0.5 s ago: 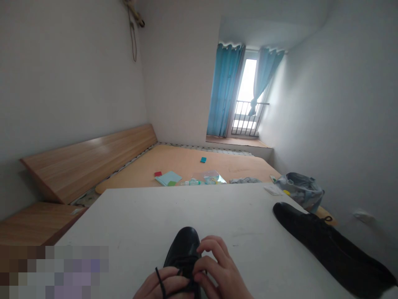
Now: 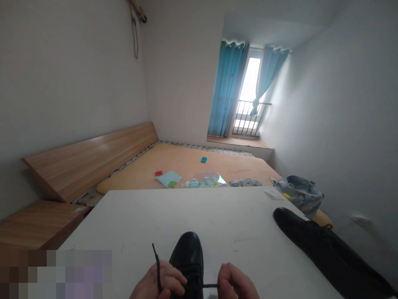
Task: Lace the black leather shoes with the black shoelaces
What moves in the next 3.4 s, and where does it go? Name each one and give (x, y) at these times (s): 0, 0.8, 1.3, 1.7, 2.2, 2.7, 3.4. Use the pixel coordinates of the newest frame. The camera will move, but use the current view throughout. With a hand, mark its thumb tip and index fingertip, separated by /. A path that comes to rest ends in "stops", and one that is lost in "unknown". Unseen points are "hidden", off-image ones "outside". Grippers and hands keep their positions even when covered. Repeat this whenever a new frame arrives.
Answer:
black shoelace: (190, 279) (190, 272) (191, 276) (189, 278) (191, 278) (189, 278) (188, 290)

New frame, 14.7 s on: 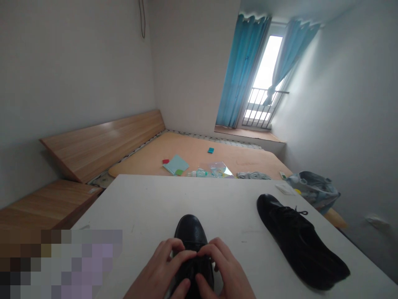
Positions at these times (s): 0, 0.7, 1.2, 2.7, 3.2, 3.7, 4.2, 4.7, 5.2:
black leather shoe: (191, 257) (190, 261) (193, 265) (194, 266) (197, 271) (197, 275) (196, 269) (196, 270) (198, 275)
black shoelace: (196, 252) (189, 285) (195, 256) hidden (201, 263) (191, 270) (226, 250) (214, 282) (204, 262)
left hand: (182, 279)/(196, 257) (190, 297)/(169, 294) (184, 270)/(186, 265) (186, 256)/(193, 257) (195, 263)/(188, 281) (183, 274)/outside (187, 253)/(192, 251) (191, 243)/(190, 250) (183, 275)/(188, 269)
right hand: (206, 278)/(197, 261) (204, 283)/(200, 280) (231, 267)/(225, 283) unknown

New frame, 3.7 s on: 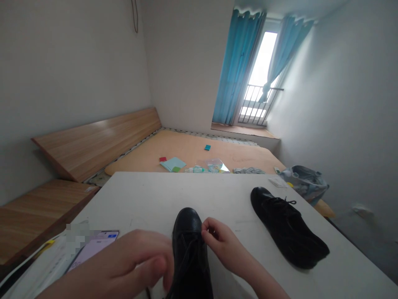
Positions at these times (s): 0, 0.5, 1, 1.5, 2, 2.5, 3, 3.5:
black leather shoe: (190, 254) (191, 254) (191, 253) (192, 255) (192, 255) (192, 255) (192, 255) (190, 264)
black shoelace: (185, 251) (216, 231) (205, 258) (198, 244) (205, 234) (213, 252) (181, 217) (171, 217)
left hand: (178, 253)/(169, 282) (183, 239)/(188, 238) (186, 230)/(185, 236) (178, 254)/(182, 250) (173, 228)/(170, 243) (192, 283)/(209, 293) (183, 232)/(185, 228) (174, 273)/(179, 262)
right hand: (201, 233)/(203, 238) (224, 207)/(224, 213) (213, 251)/(202, 255) (217, 232)/(223, 247) (231, 240)/(232, 252) (227, 277)/(208, 269) (178, 218)/(183, 233) (166, 201)/(171, 211)

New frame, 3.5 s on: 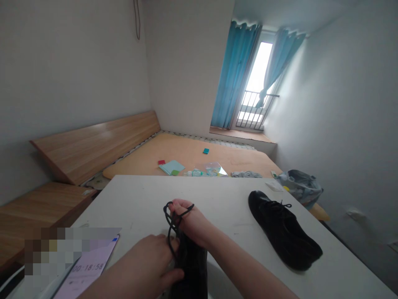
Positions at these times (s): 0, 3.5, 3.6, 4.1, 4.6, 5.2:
black leather shoe: (192, 266) (192, 245) (192, 244) (191, 247) (191, 244) (194, 247)
black shoelace: (174, 219) (231, 234) (231, 234) (231, 234) (231, 234) (228, 245)
left hand: (177, 274)/(180, 264) (169, 275)/(186, 261) (168, 269)/(185, 258) (166, 252)/(177, 262) (172, 257)/(179, 261) (180, 266)/(185, 268)
right hand: (169, 205)/(173, 214) (201, 274)/(194, 265) (208, 272)/(194, 262) (204, 273)/(193, 263) (190, 272)/(182, 265) (230, 271)/(232, 236)

